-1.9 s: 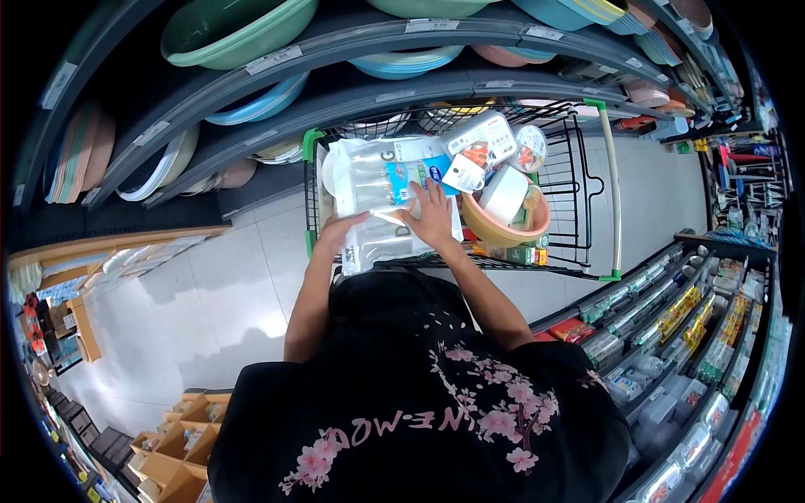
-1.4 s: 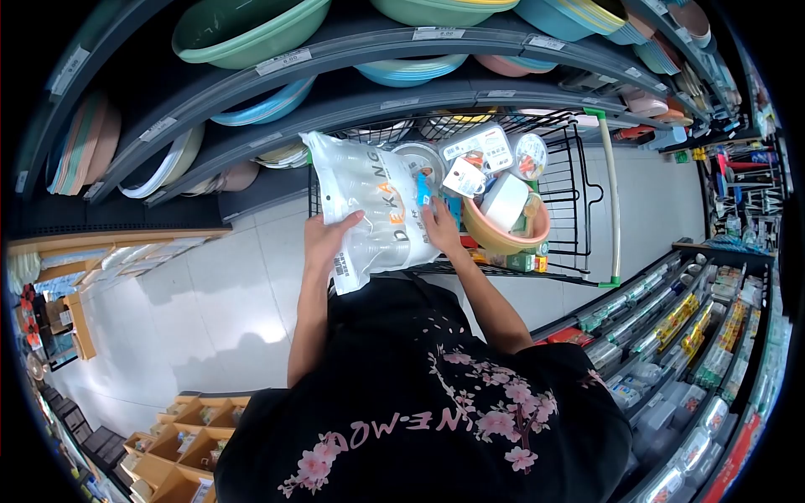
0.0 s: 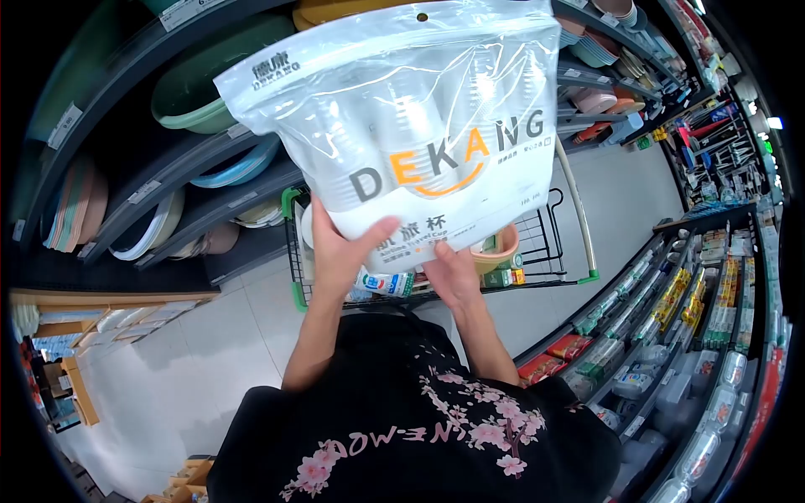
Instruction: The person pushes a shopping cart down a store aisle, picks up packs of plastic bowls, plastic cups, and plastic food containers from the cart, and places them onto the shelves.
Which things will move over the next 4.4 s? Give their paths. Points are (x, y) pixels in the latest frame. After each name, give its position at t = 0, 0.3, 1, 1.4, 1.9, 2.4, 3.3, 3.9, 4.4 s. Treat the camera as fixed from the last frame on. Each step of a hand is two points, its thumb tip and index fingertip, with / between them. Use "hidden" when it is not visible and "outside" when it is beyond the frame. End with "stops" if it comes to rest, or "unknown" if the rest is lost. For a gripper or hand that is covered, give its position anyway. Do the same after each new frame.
white DEKANG pack of plastic cups: (413, 136) (409, 137) (380, 139) (362, 146) (354, 149) (382, 159) (405, 145) (436, 158) (351, 159)
left hand: (394, 224)/(350, 170) (335, 205)/(308, 147) (268, 197)/(259, 166) (273, 224)/(253, 190) (264, 212)/(243, 180) (286, 205)/(262, 159) (321, 185)/(296, 149) (423, 296)/(390, 195) (305, 239)/(306, 185)
right hand: (443, 243)/(434, 204) (540, 241)/(506, 200) (525, 243)/(523, 201) (491, 238)/(495, 197) (468, 244)/(476, 195) (512, 245)/(511, 202) (537, 229)/(522, 195) (444, 288)/(525, 234) (398, 324)/(417, 270)

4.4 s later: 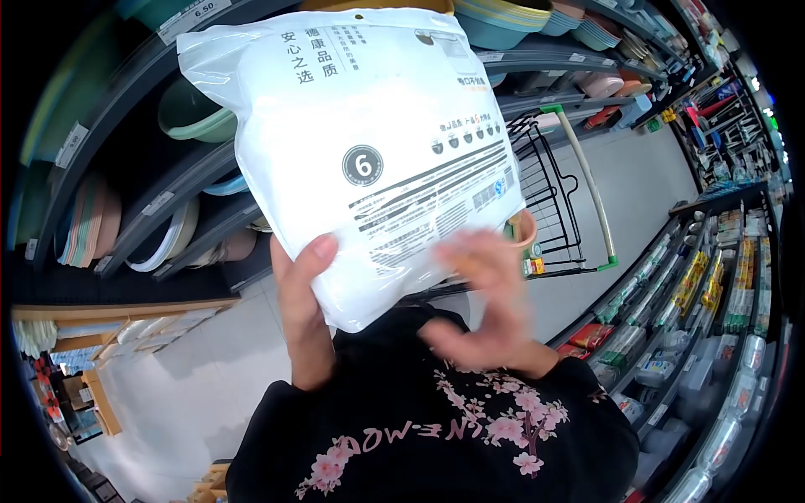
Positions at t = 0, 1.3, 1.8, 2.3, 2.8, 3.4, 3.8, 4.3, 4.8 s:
white DEKANG pack of plastic cups: (371, 157) (395, 140) (400, 143) (393, 145) (383, 147) (377, 147) (383, 149) (388, 149) (393, 152)
left hand: (331, 240)/(326, 185) (304, 250)/(251, 187) (300, 257)/(249, 194) (284, 258)/(231, 196) (266, 262)/(220, 202) (259, 258)/(220, 202) (263, 255)/(227, 199) stops
right hand: (429, 320)/(447, 265) (537, 217)/(546, 178) (571, 220)/(564, 176) (567, 233)/(562, 178) (563, 249)/(558, 179) (559, 260)/(554, 179) (562, 262)/(557, 183) stops

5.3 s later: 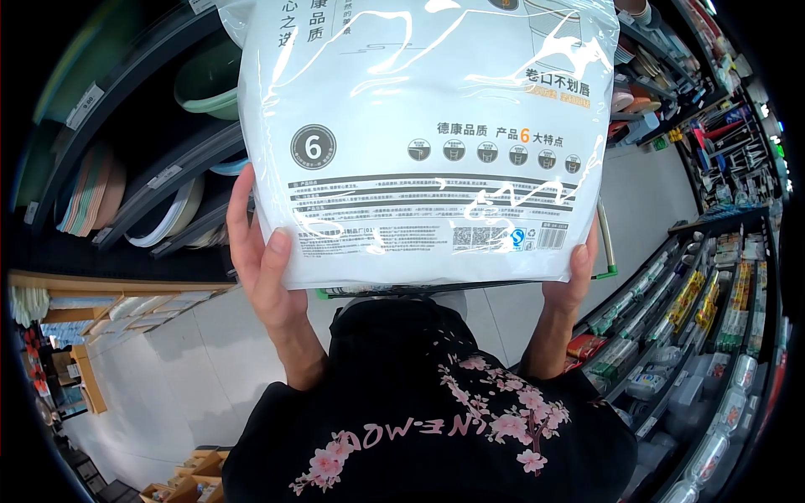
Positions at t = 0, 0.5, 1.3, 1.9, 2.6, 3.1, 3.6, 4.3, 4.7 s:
white DEKANG pack of plastic cups: (425, 136) (428, 138) (448, 132) (423, 135) (509, 159) (545, 159) (545, 155) (267, 468) outside
right hand: (583, 248)/(573, 186) (590, 250)/(575, 188) (612, 247)/(592, 196) (596, 209)/(567, 169) (612, 198)/(583, 167) (622, 208)/(591, 180) (605, 218)/(564, 189) outside (288, 475)/(236, 427)

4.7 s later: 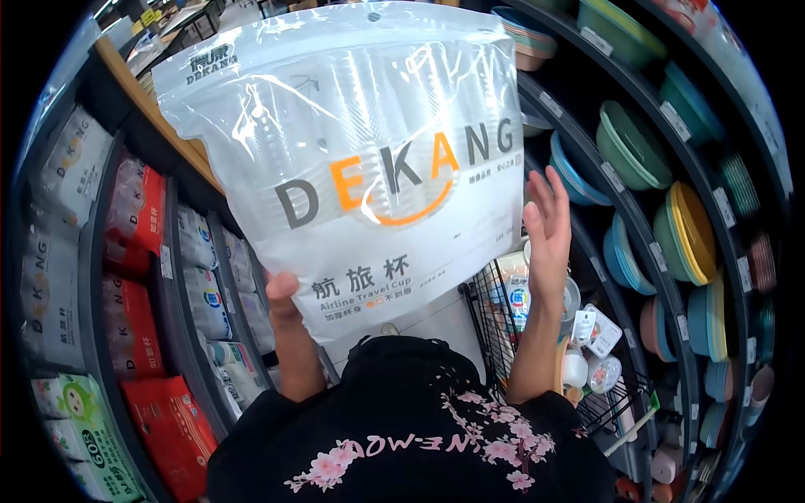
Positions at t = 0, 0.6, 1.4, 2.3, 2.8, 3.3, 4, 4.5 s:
white DEKANG pack of plastic cups: (365, 170) (198, 195) (113, 196) (42, 275) (41, 262) (41, 266) (51, 271) (32, 259)
left hand: (281, 279)/(316, 217) (194, 310)/(167, 275) (149, 235)/(117, 289) (62, 298)/(45, 312) (58, 289)/(42, 303) (56, 309)/(43, 314) (87, 310)/(67, 343) unknown
right hand: (524, 206)/(543, 173) (325, 169)/(330, 136) (169, 132)/(163, 134) (60, 208)/(59, 210) (63, 195)/(60, 199) (58, 208)/(55, 208) (84, 210)/(77, 202) (56, 216)/(48, 189)

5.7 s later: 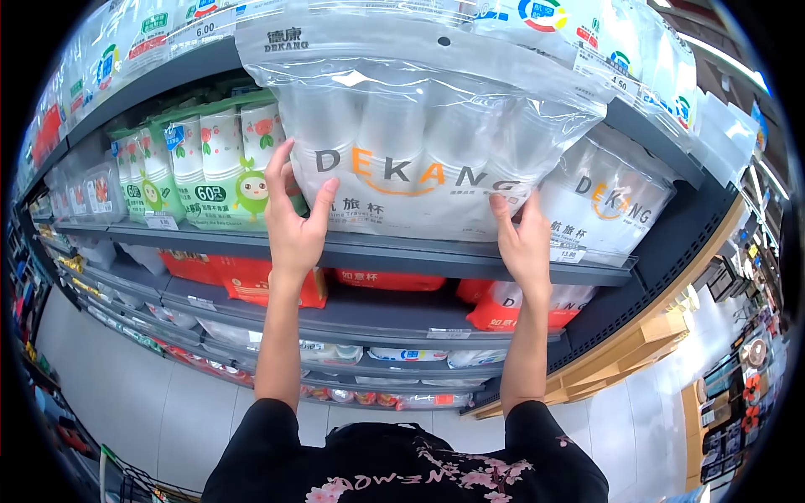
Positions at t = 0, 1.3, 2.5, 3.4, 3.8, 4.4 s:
white DEKANG pack of plastic cups: (421, 141) (416, 156) (414, 145) (393, 148) stops
left hand: (335, 182)/(293, 139) (329, 112)/(300, 87) (412, 202)/(410, 157) (400, 357)/(387, 324) outside/(303, 488) outside
right hand: (497, 193)/(516, 189) (541, 118)/(565, 118) (427, 199)/(446, 153) (407, 323)/(404, 296) outside/(294, 471) outside

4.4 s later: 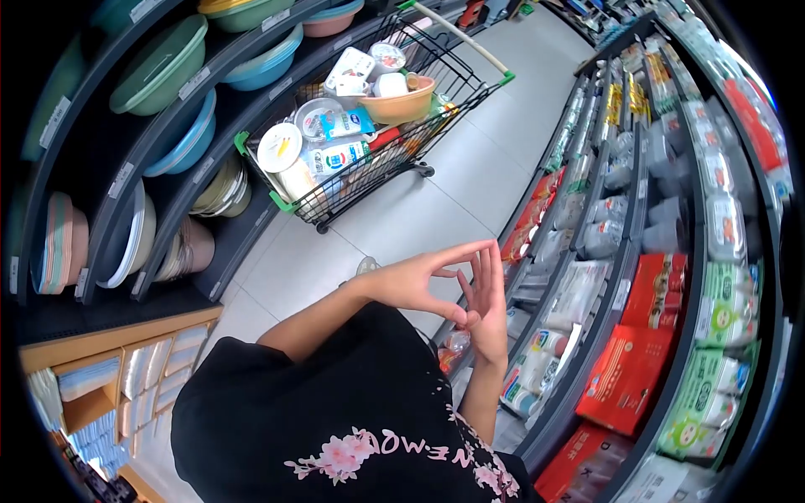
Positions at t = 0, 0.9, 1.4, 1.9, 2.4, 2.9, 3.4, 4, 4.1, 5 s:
20-pack of clear plastic bowls: (335, 158) (335, 158) (342, 157) (341, 160) (345, 105) (386, 76) (434, 89) (468, 88) (470, 89) (458, 81)
left hand: (462, 321)/(488, 240) (395, 136)/(390, 119) (345, 133)/(326, 143) (332, 143)/(316, 152) (312, 43)/(319, 45) (375, 0)/(393, 4) (426, 15)/(443, 21) (462, 3)/(485, 9) (461, 1)/(485, 9) outside/(464, 8)
right hand: (469, 318)/(498, 244) (397, 128)/(393, 114) (363, 130)/(366, 127) (351, 127)/(361, 130) (370, 93)/(364, 101) (392, 87)/(417, 63) (405, 80)/(424, 48) (447, 74)/(473, 58) (451, 81)/(475, 68) (453, 83)/(483, 74)

